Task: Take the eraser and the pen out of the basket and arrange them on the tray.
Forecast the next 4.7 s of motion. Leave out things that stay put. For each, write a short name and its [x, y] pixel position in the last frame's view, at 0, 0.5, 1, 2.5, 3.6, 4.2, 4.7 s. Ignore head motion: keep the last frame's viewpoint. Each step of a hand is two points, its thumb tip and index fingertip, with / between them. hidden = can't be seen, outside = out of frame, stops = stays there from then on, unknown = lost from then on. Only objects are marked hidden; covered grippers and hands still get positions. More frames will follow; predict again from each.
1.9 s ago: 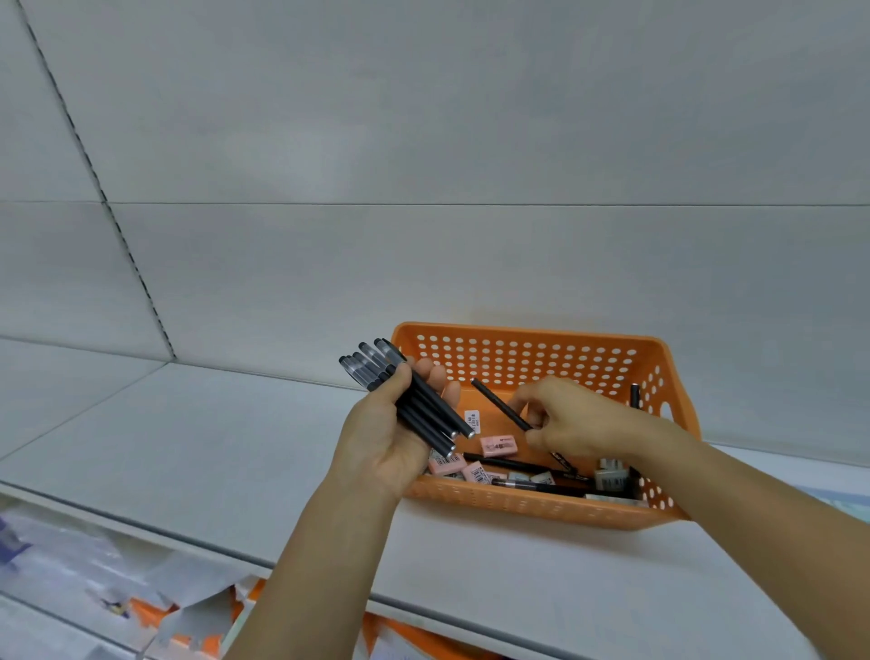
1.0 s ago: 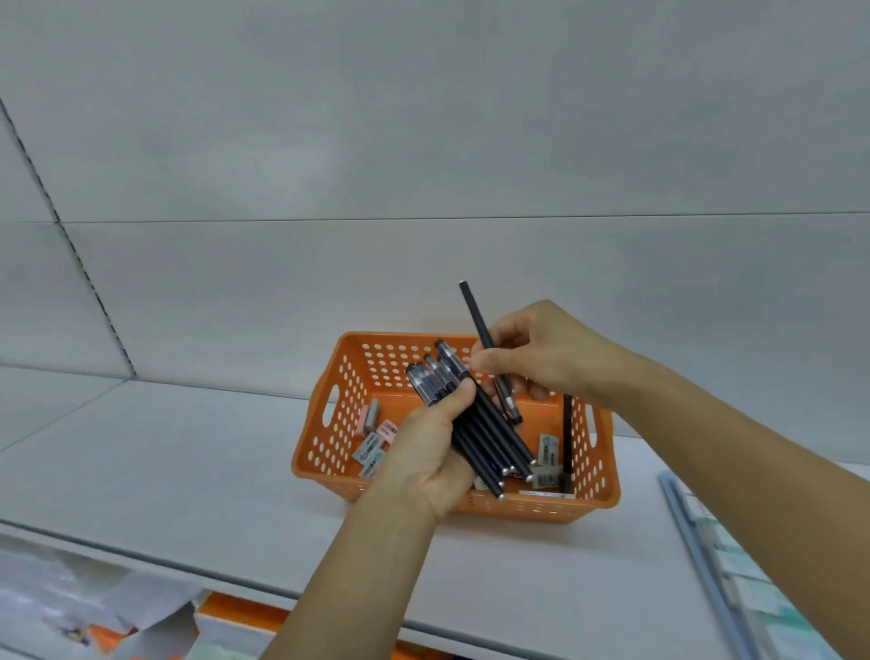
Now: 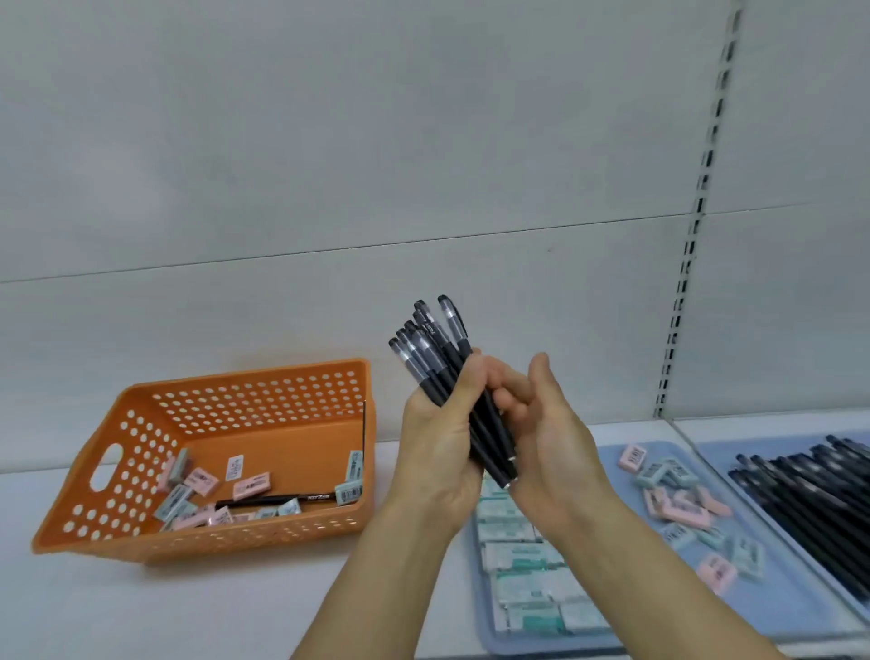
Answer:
bunch of black pens: [455, 392] [654, 400] [740, 443] outside hidden hidden hidden
left hand: [492, 359]/[505, 372] [580, 382]/[664, 442] [674, 331]/[657, 319] [812, 479]/[803, 448] [224, 523]/[226, 500] [232, 522]/[242, 502] [235, 524]/[238, 505]
right hand: [530, 353]/[467, 365] [604, 325]/[597, 361] [641, 454]/[710, 465] [854, 445]/[835, 418] [270, 523]/[271, 505] [270, 526]/[244, 519] [278, 525]/[258, 528]

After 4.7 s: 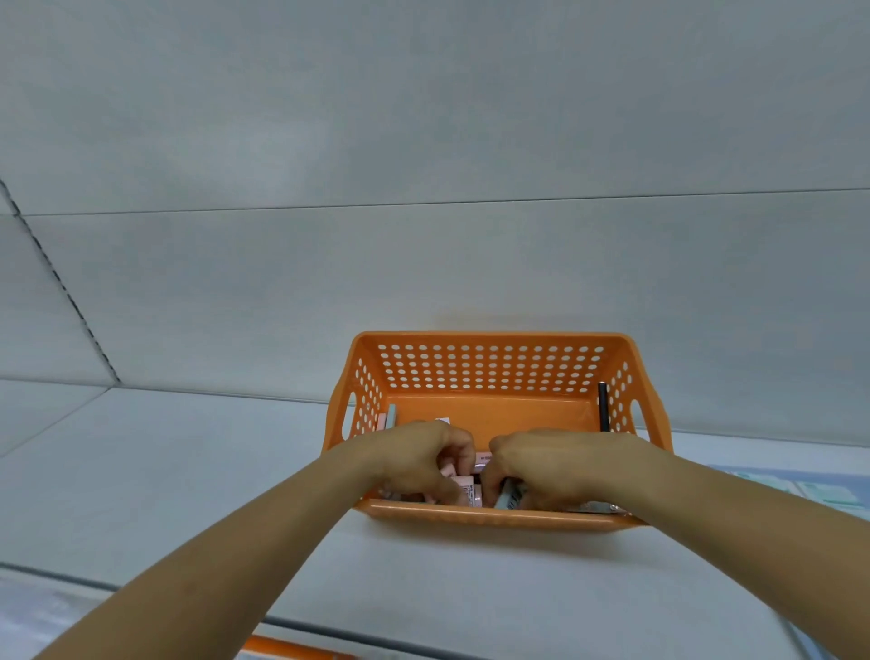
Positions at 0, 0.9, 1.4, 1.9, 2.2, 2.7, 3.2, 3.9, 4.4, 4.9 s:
small pink erasers: [462, 487] [762, 428] outside outside outside outside outside stops
small green erasers: [508, 495] [868, 435] outside outside outside stops
left hand: [469, 496]/[470, 476] [772, 435]/[749, 420] outside outside outside outside outside outside [419, 417]/[441, 395] [430, 434]/[421, 413]
right hand: [516, 506]/[488, 504] [854, 458]/[848, 440] outside outside outside outside outside outside [529, 449]/[512, 440] [462, 463]/[479, 453]

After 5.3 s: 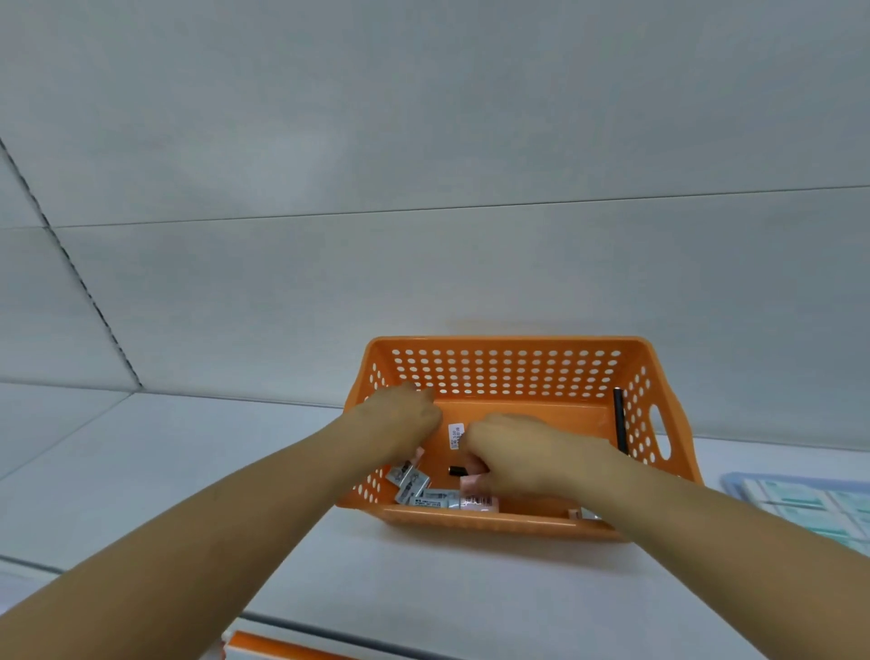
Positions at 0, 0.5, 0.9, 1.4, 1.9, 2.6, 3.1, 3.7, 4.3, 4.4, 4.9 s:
orange plastic basket: [517, 435] [517, 435] [517, 435] [517, 435] [517, 435] [517, 435] [517, 435] [517, 435] [517, 435] [489, 434] [506, 450]
black pen: [620, 425] [620, 425] [620, 425] [620, 425] [620, 425] [620, 425] [620, 425] [620, 425] [620, 425] [620, 425] [637, 481]
pink and green erasers: [415, 455] [430, 466] [434, 474] [436, 483] [492, 413] outside outside outside hidden hidden hidden
small pink erasers: [474, 484] [467, 477] [478, 496] [471, 503] [537, 432] outside outside outside hidden hidden hidden
left hand: [419, 447]/[433, 416] [423, 431]/[432, 426] [421, 463]/[448, 451] [429, 497]/[441, 477] [503, 421]/[512, 412] outside outside outside [493, 580]/[501, 543] [461, 596]/[490, 565] [472, 633]/[499, 579]
right hand: [459, 487]/[481, 479] [455, 478]/[467, 471] [470, 506]/[484, 501] [470, 511]/[477, 502] [522, 435]/[528, 431] outside outside outside [697, 447]/[687, 451] [622, 440]/[600, 445] [618, 447]/[603, 430]

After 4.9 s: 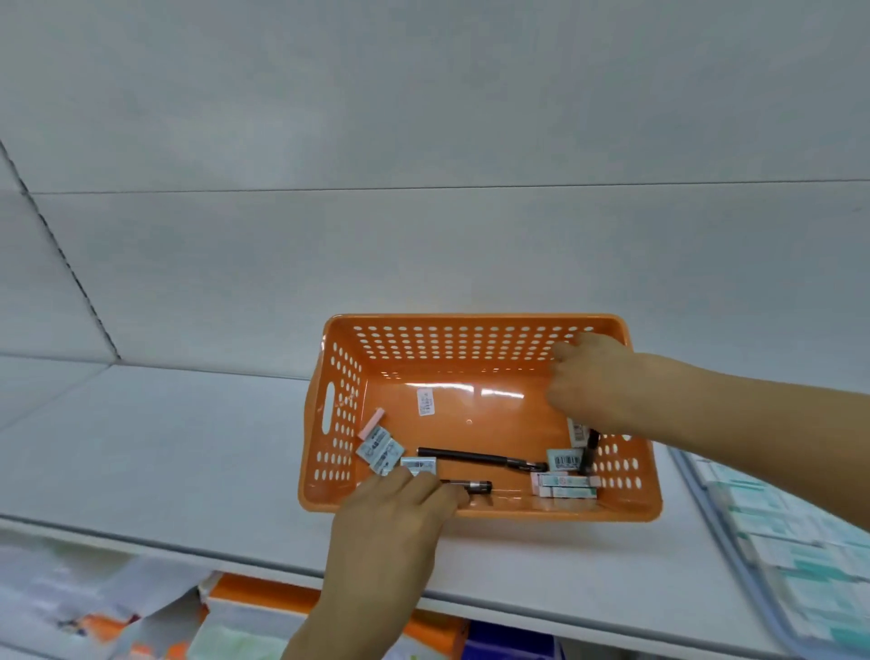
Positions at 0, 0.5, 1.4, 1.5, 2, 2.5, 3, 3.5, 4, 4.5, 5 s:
black pen: [591, 442] [487, 446] [555, 350] [587, 336] [699, 262] [692, 359] [809, 368] outside hidden hidden hidden
black pen: [481, 459] [465, 451] [565, 357] [595, 344] [702, 295] outside [825, 366] outside hidden hidden hidden
black pen: [462, 486] [476, 444] [501, 373] [520, 364] [642, 411] [657, 353] [771, 371] outside hidden hidden hidden
left hand: [439, 569]/[463, 520] [450, 506]/[456, 492] [510, 379]/[493, 363] [522, 370]/[506, 379] [652, 351]/[694, 377] [672, 331]/[697, 337] [804, 351]/[826, 342] outside outside outside [384, 372]/[344, 323]
right hand: [575, 410]/[563, 395] [469, 452]/[477, 441] [534, 357]/[549, 371] [563, 334]/[568, 355] [687, 305]/[658, 301] [814, 326]/[782, 334] outside/[865, 407] outside outside outside [562, 401]/[554, 401]

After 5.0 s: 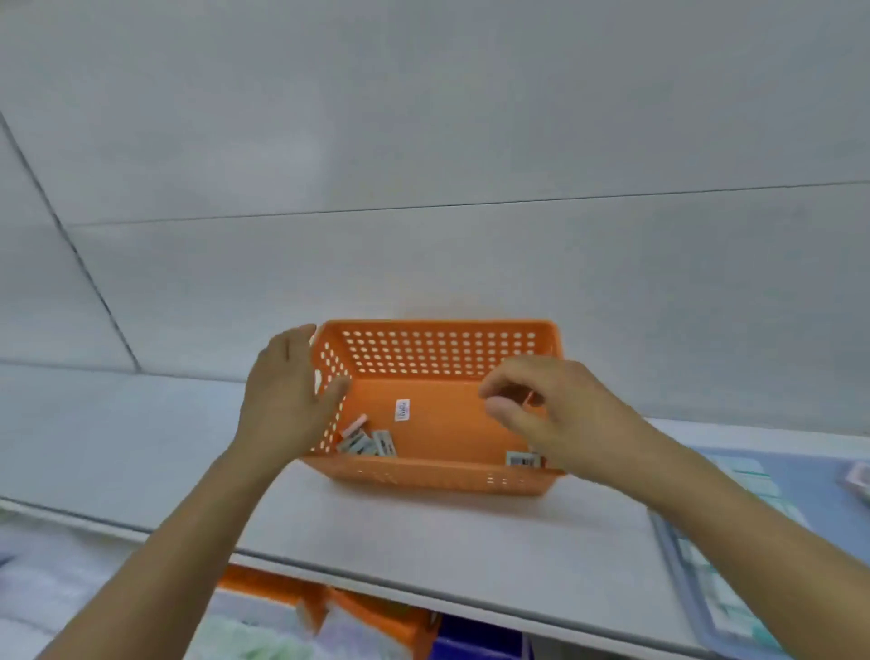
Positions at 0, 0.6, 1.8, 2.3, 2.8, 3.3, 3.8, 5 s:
orange plastic basket: [432, 406] [456, 403] [454, 402] [421, 404] stops
handful of small erasers: [364, 440] [350, 442] [347, 449] [438, 385] [624, 376] [720, 431] [706, 454] outside
white eraser in green sleeve: hidden hidden hidden [436, 398] [651, 390] [773, 433] [780, 457] hidden
left hand: [343, 377]/[309, 333] [302, 390]/[306, 363] [303, 388]/[301, 364] [443, 388]/[429, 326] [629, 364]/[618, 339] [729, 404]/[738, 410] [727, 439]/[724, 442] outside
right hand: [486, 401]/[480, 401] [345, 462]/[353, 419] [330, 443]/[343, 450] [422, 363]/[418, 400] [616, 362]/[617, 393] [776, 445]/[759, 415] [791, 466]/[783, 440] outside

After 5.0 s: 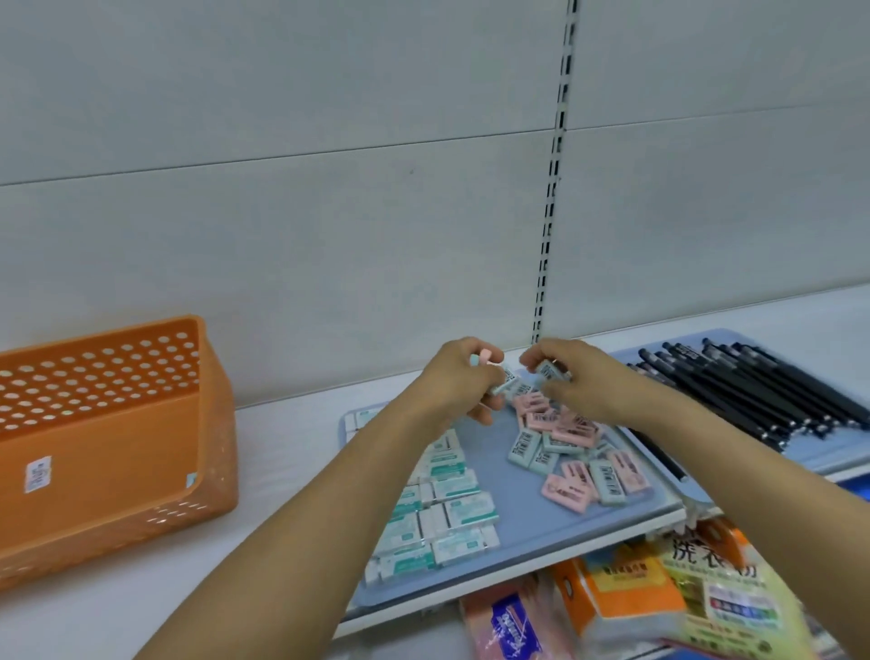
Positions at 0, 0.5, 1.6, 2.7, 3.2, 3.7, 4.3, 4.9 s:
orange plastic basket: [111, 446] [111, 446] [111, 446] outside outside [9, 475] [2, 470] [2, 470]
handful of small erasers: [503, 380] [517, 369] [516, 406] hidden hidden hidden hidden hidden
white erasers in green sleeves: hidden hidden hidden [185, 511] [193, 492] [109, 427] [227, 355] [318, 420]
left hand: [497, 373]/[501, 362] [516, 368]/[520, 366] [502, 389]/[494, 372] [200, 478]/[198, 467] [190, 508]/[220, 451] [122, 441]/[127, 424] [225, 349]/[270, 337] [319, 416]/[341, 414]
right hand: [550, 380]/[523, 362] [526, 366]/[518, 353] [513, 373]/[502, 363] [174, 395]/[189, 365] [179, 403]/[190, 363] [186, 390]/[198, 369] [230, 379]/[225, 331] [412, 407]/[412, 409]

